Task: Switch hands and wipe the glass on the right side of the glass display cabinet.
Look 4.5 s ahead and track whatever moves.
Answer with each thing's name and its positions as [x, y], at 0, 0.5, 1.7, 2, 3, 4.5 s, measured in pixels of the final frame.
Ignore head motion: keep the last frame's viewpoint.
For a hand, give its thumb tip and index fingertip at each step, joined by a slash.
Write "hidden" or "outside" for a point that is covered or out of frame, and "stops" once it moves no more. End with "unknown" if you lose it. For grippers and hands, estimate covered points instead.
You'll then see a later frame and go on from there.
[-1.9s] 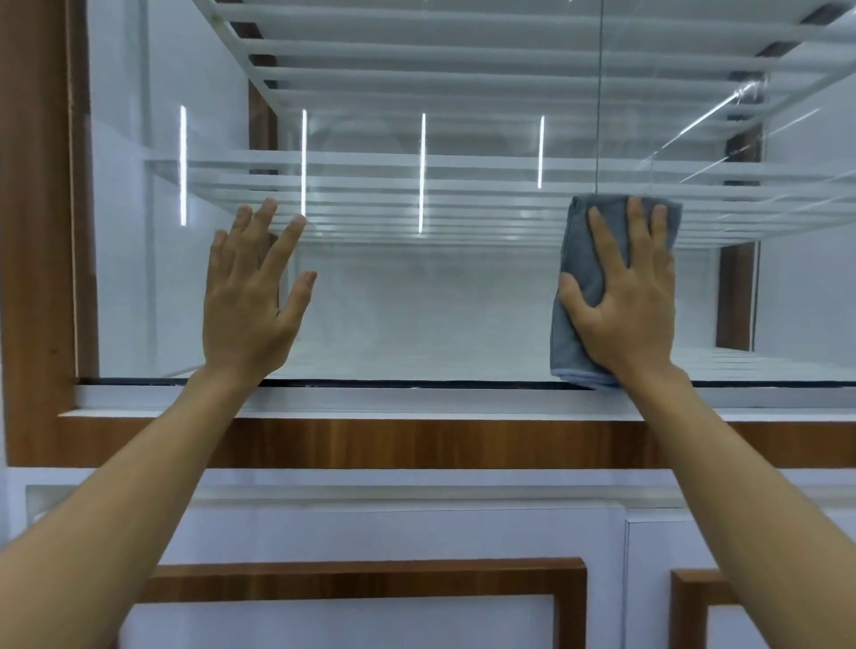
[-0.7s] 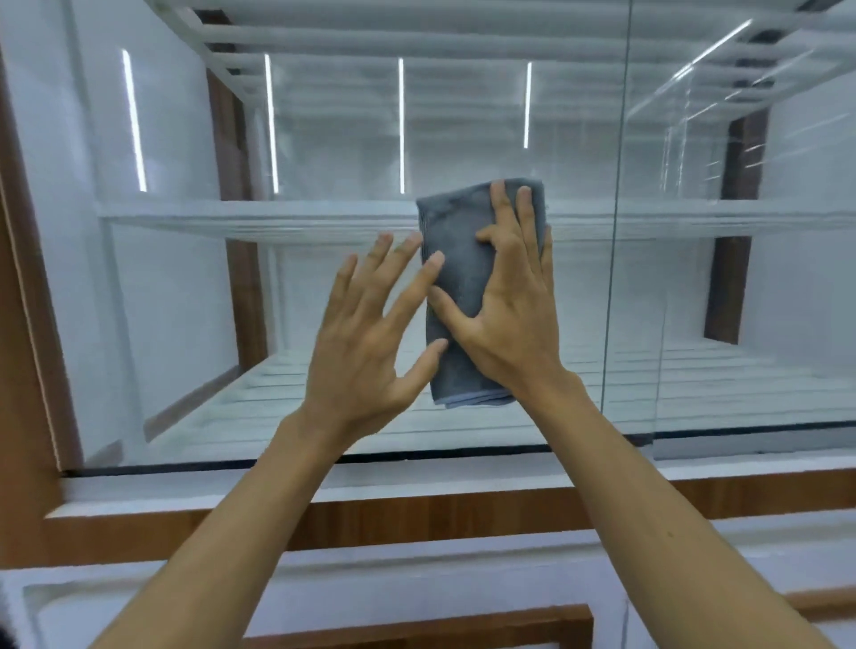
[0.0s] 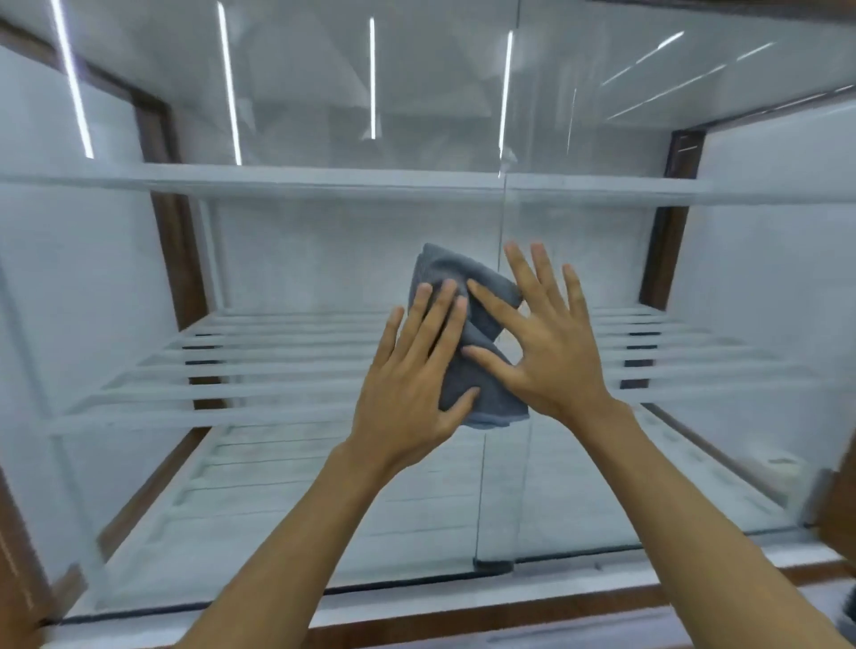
gray cloth: [471, 335] [588, 207] [646, 114] [654, 110] [619, 140] [706, 120]
left hand: [473, 375]/[453, 291] [616, 243]/[587, 158] [673, 120]/[660, 54] [691, 107]/[672, 47] [647, 145]/[621, 78] [737, 127]/[723, 60]
right hand: [469, 334]/[478, 270] [672, 207]/[678, 151] [797, 128]/[821, 71] [793, 134]/[818, 76] [820, 150]/[850, 94] [831, 153]/[844, 104]

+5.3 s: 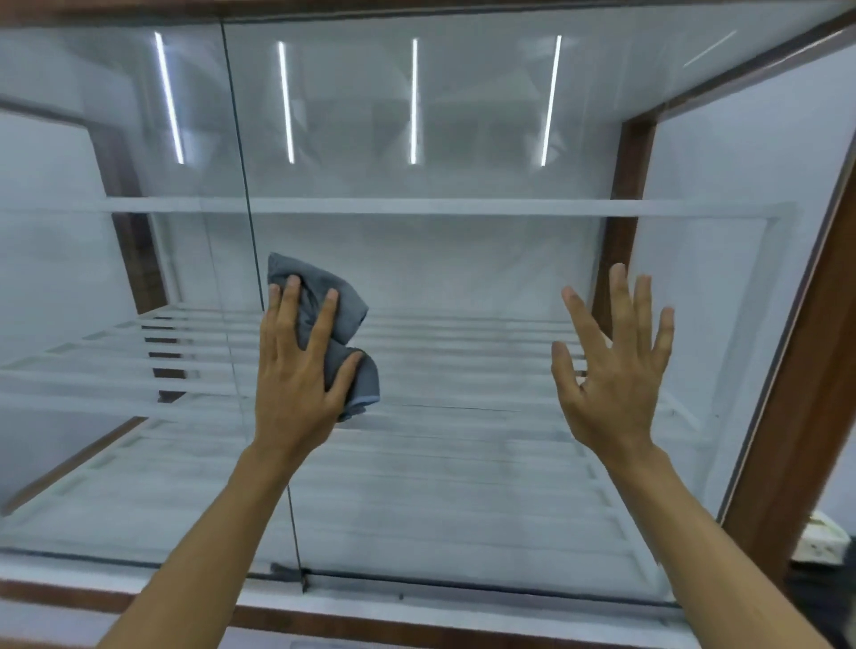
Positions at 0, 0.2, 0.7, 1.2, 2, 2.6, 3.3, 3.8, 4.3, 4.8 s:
gray cloth: [321, 339] [316, 343] [371, 285] [447, 347] [454, 299] [363, 371] [449, 309] [415, 392] [355, 432] [420, 433]
left hand: [356, 347]/[325, 286] [349, 348]/[317, 292] [410, 290]/[375, 232] [470, 360]/[457, 303] [493, 313]/[467, 250] [395, 376]/[365, 321] [494, 328]/[469, 265] [451, 416]/[418, 350] [390, 435]/[357, 382] [466, 448]/[438, 389]
right hand: [561, 334]/[575, 280] [567, 357]/[585, 307] [564, 359]/[586, 312] [568, 362]/[585, 313] [567, 360]/[583, 312] [569, 363]/[583, 314] [568, 361]/[581, 314] [570, 363]/[584, 319] [562, 443]/[576, 400] [555, 459]/[567, 419]

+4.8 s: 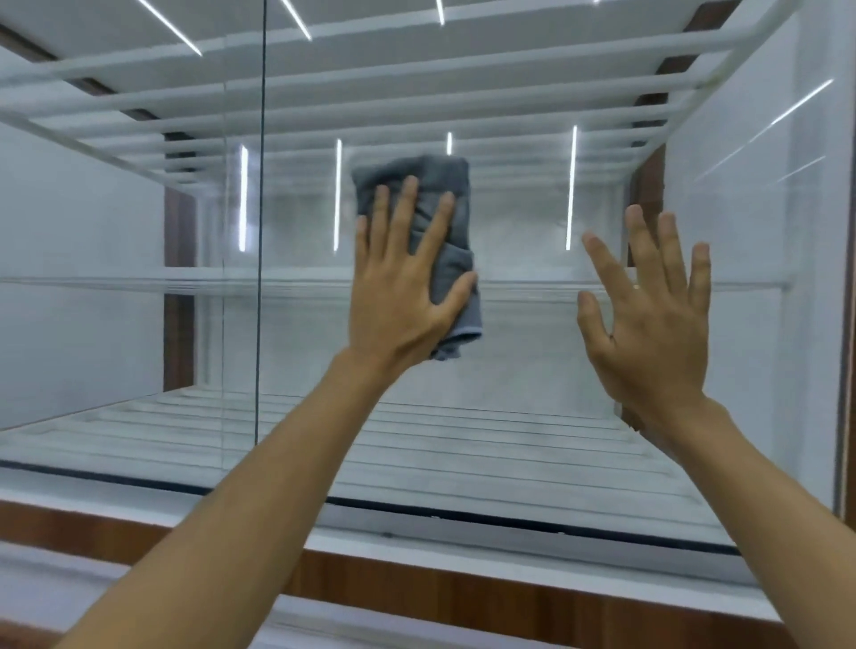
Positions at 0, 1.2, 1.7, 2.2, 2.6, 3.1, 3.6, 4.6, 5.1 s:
gray cloth: [419, 254] [458, 329] [331, 297] [477, 360] [328, 432] [342, 417] [463, 439] [427, 420] [472, 367]
left hand: [474, 270]/[441, 195] [494, 344]/[482, 275] [375, 289]/[333, 233] [521, 377]/[504, 307] [369, 437]/[342, 371] [393, 421]/[354, 352] [499, 468]/[486, 390] [482, 435]/[449, 358] [523, 373]/[497, 305]
right hand: [588, 288]/[597, 229] [581, 313]/[586, 257] [581, 314]/[584, 257] [583, 319]/[585, 264] [552, 418]/[559, 358] [549, 435]/[561, 374] [552, 440]/[563, 378] [552, 439]/[563, 378] [590, 391]/[595, 334]

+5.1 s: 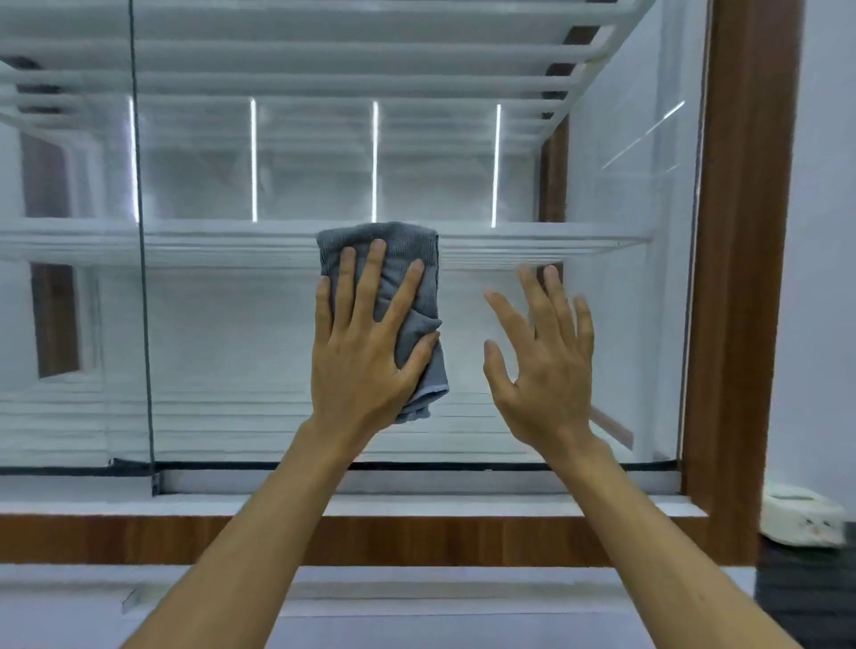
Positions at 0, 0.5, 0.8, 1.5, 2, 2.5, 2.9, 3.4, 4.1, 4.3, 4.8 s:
gray cloth: [383, 320] [430, 38] outside outside outside outside outside outside outside outside outside
left hand: [431, 324]/[405, 258] [477, 45]/outside outside outside outside outside outside outside outside outside outside
right hand: [492, 337]/[495, 284] outside outside outside outside outside outside outside outside outside outside

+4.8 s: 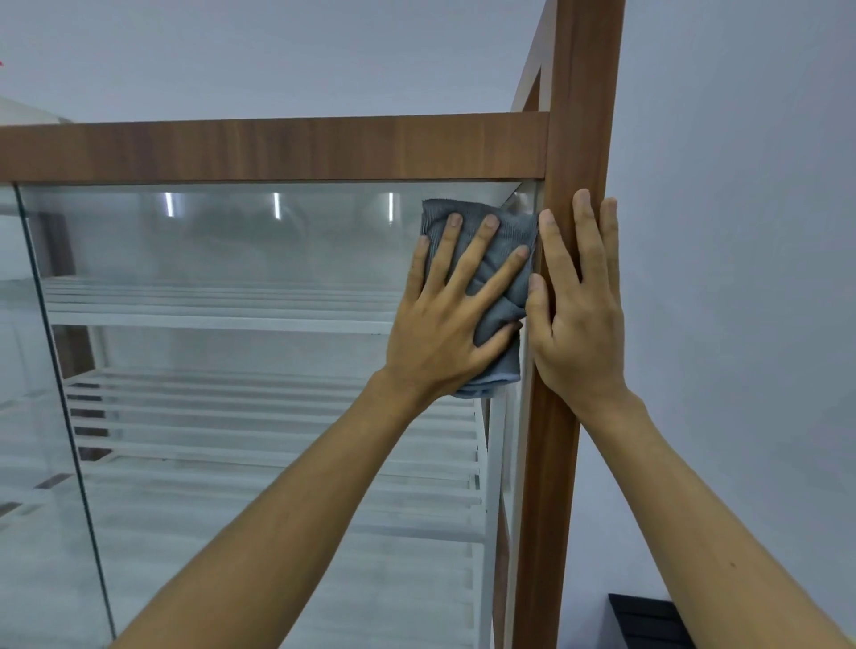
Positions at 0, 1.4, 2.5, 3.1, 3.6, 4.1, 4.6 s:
gray cloth: [473, 296] [460, 368] [331, 355] [453, 414] [264, 394] [445, 384] [422, 460]
left hand: [516, 311]/[510, 241] [502, 379]/[490, 317] [384, 351]/[349, 299] [484, 430]/[480, 371] [307, 381]/[263, 339] [497, 387]/[467, 329] [454, 473]/[444, 414]
right hand: [542, 267]/[555, 209] [540, 368]/[550, 322] [527, 380]/[545, 332] [534, 382]/[544, 335] [535, 385]/[542, 337] [533, 388]/[542, 340] [502, 478]/[526, 431]

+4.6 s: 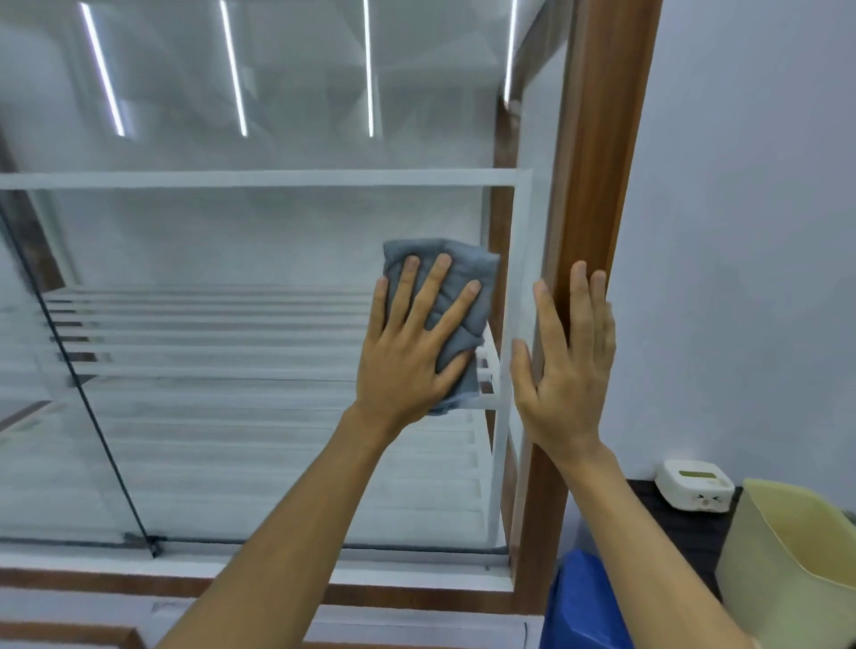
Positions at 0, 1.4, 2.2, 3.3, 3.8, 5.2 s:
gray cloth: [436, 324] [417, 401] [423, 376] [418, 406] [404, 479] [312, 479]
left hand: [470, 335]/[459, 274] [454, 406]/[434, 351] [470, 382]/[447, 323] [463, 406]/[435, 357] [439, 483]/[415, 437] [352, 473]/[299, 429]
right hand: [522, 332]/[551, 276] [538, 375]/[559, 333] [534, 377]/[555, 336] [517, 434]/[542, 398] [522, 497]/[536, 468] [522, 499]/[535, 473]

